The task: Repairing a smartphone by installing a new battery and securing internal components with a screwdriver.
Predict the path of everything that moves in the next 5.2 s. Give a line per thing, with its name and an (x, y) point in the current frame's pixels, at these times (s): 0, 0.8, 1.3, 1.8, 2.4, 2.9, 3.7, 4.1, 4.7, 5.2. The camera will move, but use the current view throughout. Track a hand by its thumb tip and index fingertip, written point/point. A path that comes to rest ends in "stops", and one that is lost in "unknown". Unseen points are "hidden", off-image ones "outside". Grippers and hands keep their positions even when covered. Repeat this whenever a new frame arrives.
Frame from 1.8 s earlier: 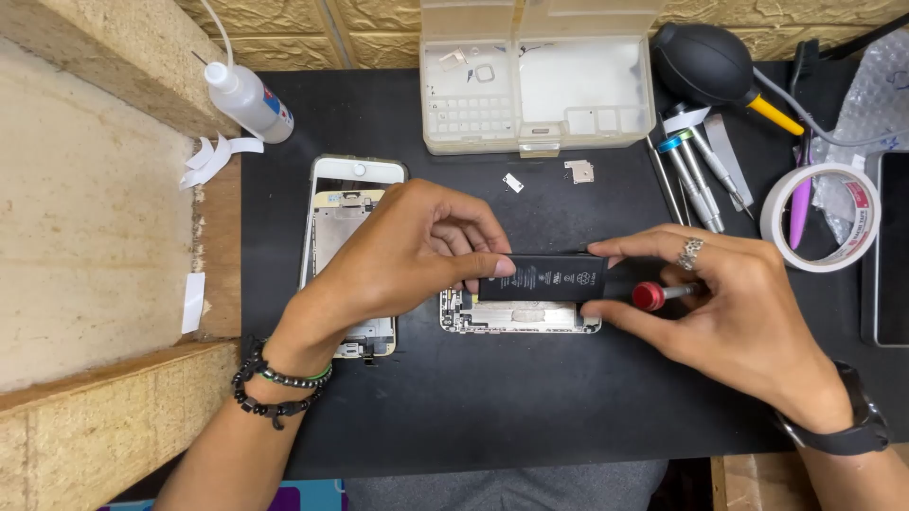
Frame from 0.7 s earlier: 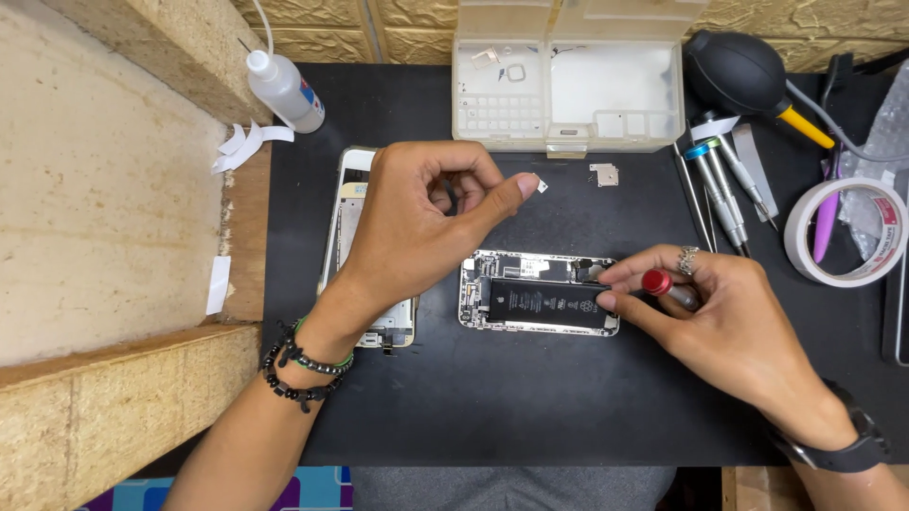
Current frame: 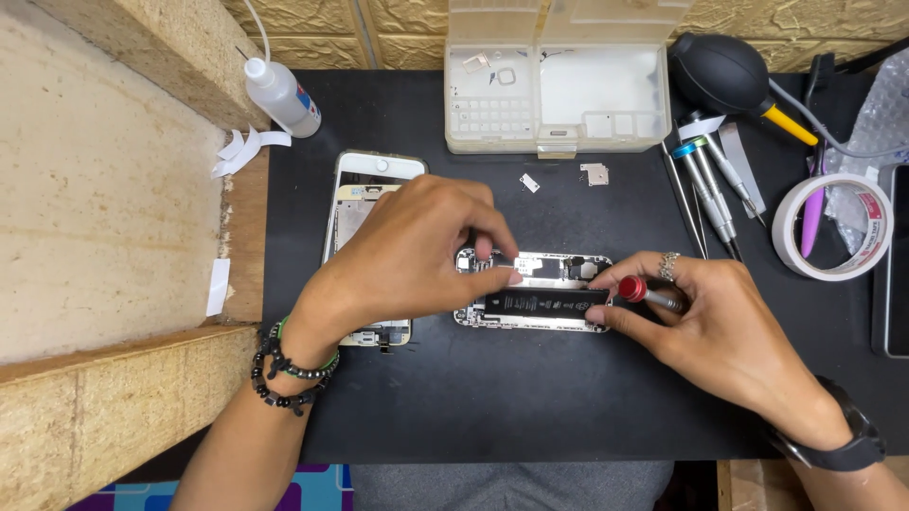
black phone battery: (547, 302) (539, 299) (532, 304) (538, 307) (531, 306) stops
red-capped precision screwdriver: (659, 298) (656, 295) (643, 303) (640, 306) (645, 308) (657, 295) (646, 301) stops
left hand: (514, 273)/(512, 266) (515, 282)/(488, 289) (506, 302)/(493, 291) (511, 309)/(506, 292) (508, 305)/(500, 292) (491, 272)/(505, 296) (481, 265)/(491, 276) (461, 257)/(483, 292) (473, 266)/(480, 291) (471, 271)/(476, 292)
right hand: (589, 316)/(591, 300) (586, 296)/(592, 283) (585, 303)/(591, 286) (603, 301)/(598, 284) (581, 317)/(587, 292) (588, 299)/(586, 292) (588, 300)/(577, 289) (586, 306)/(575, 288) (578, 337)/(576, 282) (579, 336)/(579, 286)

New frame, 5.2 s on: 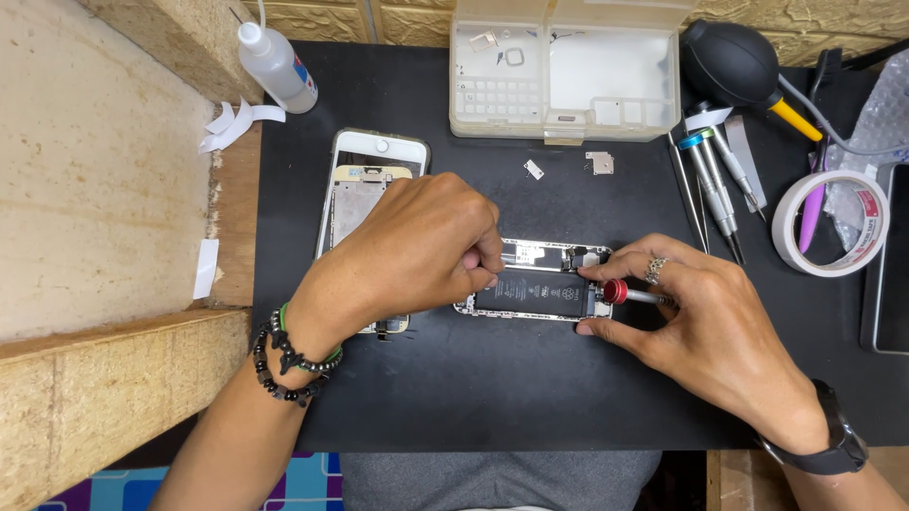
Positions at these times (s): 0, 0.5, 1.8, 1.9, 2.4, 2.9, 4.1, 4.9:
red-capped precision screwdriver: (648, 297) (646, 296) (611, 311) (610, 311) (610, 312) (605, 319) (608, 314) (616, 309)
left hand: (474, 261)/(479, 284) (461, 252)/(483, 282) (467, 256)/(480, 282) (464, 255)/(479, 284) (467, 252)/(487, 281) (466, 253)/(487, 282) (475, 242)/(482, 262) (495, 281)/(461, 263)
right hand: (582, 330)/(584, 280) (584, 328)/(585, 281) (598, 292)/(567, 263) (594, 294)/(569, 259) (597, 297)/(561, 265) (613, 292)/(565, 270) (592, 287)/(566, 265) (581, 285)/(576, 258)

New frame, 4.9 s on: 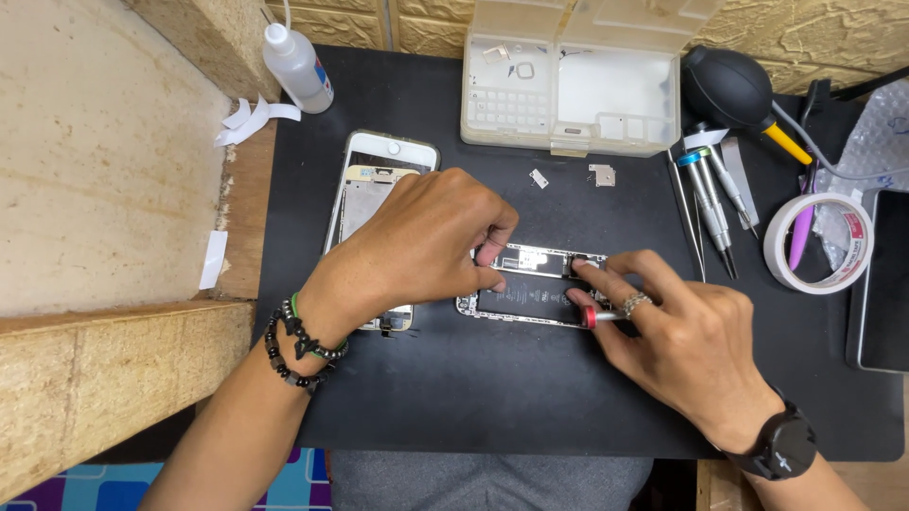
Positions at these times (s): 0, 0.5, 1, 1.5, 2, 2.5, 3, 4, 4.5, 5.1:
red-capped precision screwdriver: (615, 315) (624, 302) (619, 297) (616, 298) (610, 303) (613, 308) (611, 308) (614, 304) (618, 307) (623, 314)
right hand: (582, 290)/(578, 265) (595, 275)/(593, 251) (601, 259)/(580, 256) (622, 259)/(576, 263) (654, 274)/(574, 261) (611, 275)/(571, 267) (636, 285)/(572, 266) (649, 283)/(570, 261) (606, 282)/(577, 262) (629, 284)/(574, 266)

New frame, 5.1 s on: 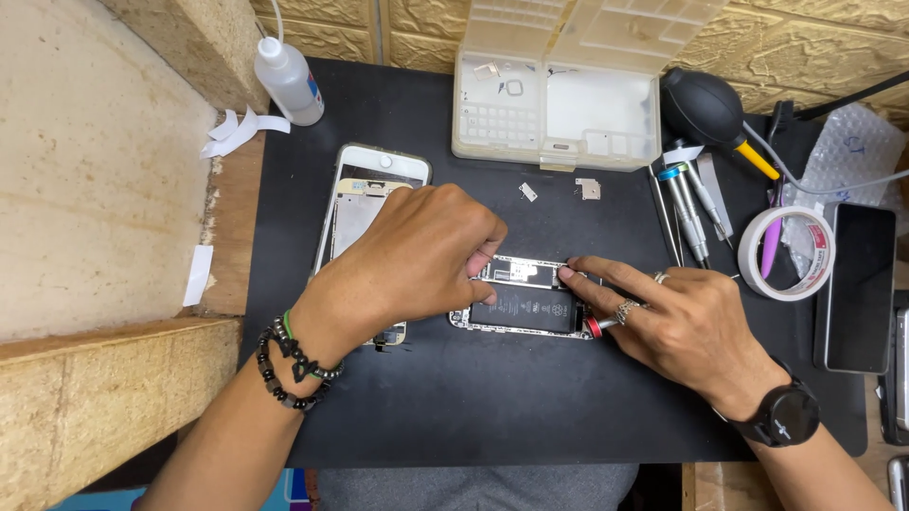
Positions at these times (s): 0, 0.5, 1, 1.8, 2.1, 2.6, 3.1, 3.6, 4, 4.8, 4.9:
red-capped precision screwdriver: (611, 322) (613, 328) (601, 331) (609, 312) (610, 316) (609, 328) (616, 311) (617, 299) (614, 303) (605, 317) (601, 320)
right hand: (616, 293)/(563, 276) (596, 296)/(562, 275) (606, 299)/(557, 272) (593, 273)/(561, 270) (619, 278)/(563, 271) (582, 300)/(558, 271) (579, 279)/(570, 265) (578, 273)/(571, 262) (581, 276)/(569, 265) (615, 270)/(562, 268) (598, 288)/(562, 269)

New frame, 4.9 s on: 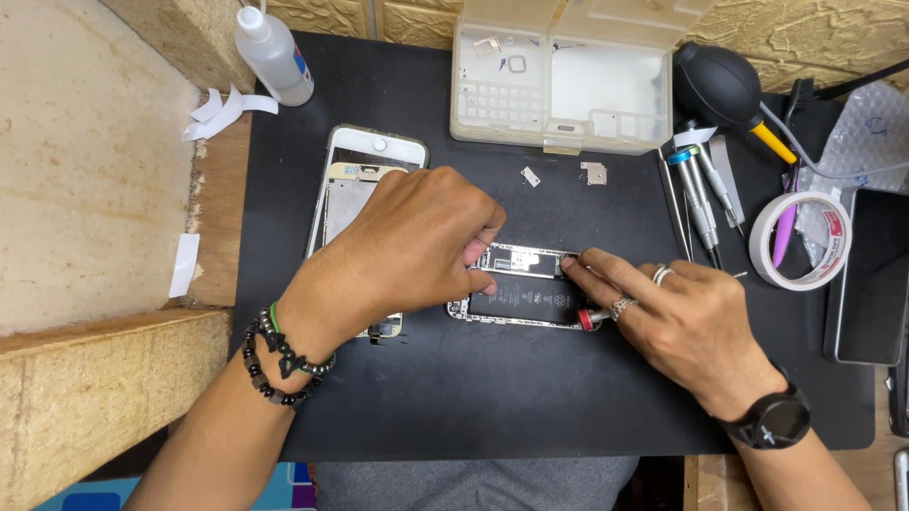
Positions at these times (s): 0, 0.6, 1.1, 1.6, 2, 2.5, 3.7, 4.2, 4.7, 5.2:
red-capped precision screwdriver: (604, 314) (611, 321) (605, 319) (636, 297) (613, 302) (607, 301) (581, 204) (575, 192) (574, 188) (698, 230)
small rectangular metal bracket: (530, 176) (530, 176) (530, 176) (530, 176) (530, 176) (530, 176) (526, 176) (532, 178) (538, 176) (608, 208)
left hand: (491, 290)/(452, 262) (490, 293)/(450, 261) (489, 291)/(449, 260) (488, 290)/(449, 260) (487, 283)/(451, 256) (522, 231)/(456, 240) (477, 162)/(478, 171) (483, 170)/(483, 173) (488, 173)/(484, 172) (541, 331)/(530, 241)
right hand: (601, 280)/(564, 260) (632, 280)/(566, 265) (619, 284)/(565, 263) (624, 255)/(586, 247) (613, 268)/(565, 259) (622, 266)/(567, 256) (558, 198)/(534, 163) (558, 193)/(524, 156) (560, 184)/(553, 174) (620, 211)/(626, 207)

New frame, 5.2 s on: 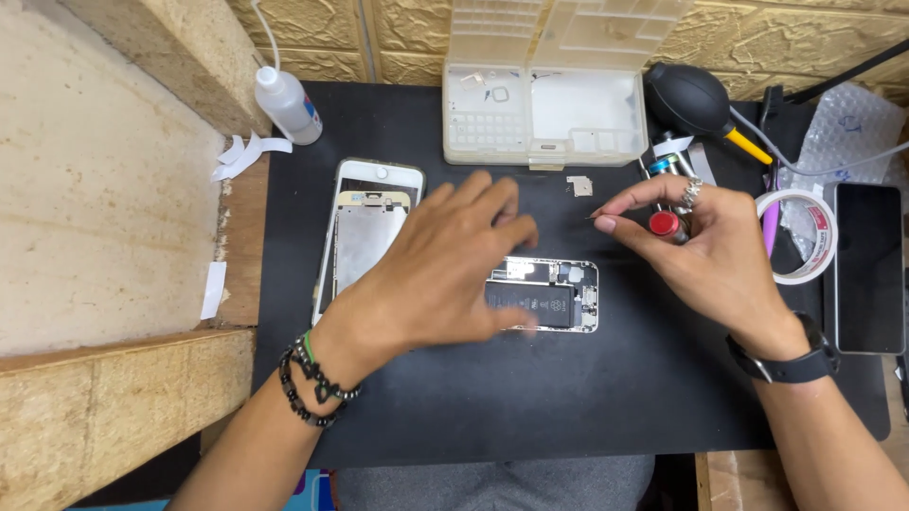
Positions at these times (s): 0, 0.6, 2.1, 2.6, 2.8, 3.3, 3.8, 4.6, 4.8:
red-capped precision screwdriver: (675, 231) (668, 245) (640, 287) (621, 296) (615, 300) (618, 295) (610, 287) stops
small rectangular metal bracket: (594, 217) (589, 249) (552, 245) (558, 258) (556, 262) (559, 267) (554, 272) stops
left hand: (538, 335)/(521, 252) (555, 262)/(554, 236) (538, 233)/(551, 247) (545, 241)/(559, 258) (544, 243)/(555, 262) (554, 235)/(558, 251) (527, 194)/(540, 194) (528, 236)/(536, 227) (517, 256)/(499, 280)
right hand: (602, 219)/(607, 214) (600, 248)/(610, 216) (586, 245)/(599, 241) (555, 261)/(575, 252) (551, 267)/(568, 249) (553, 272)/(569, 256) (553, 277)/(559, 253) (551, 285)/(566, 263) (558, 279)/(564, 261)

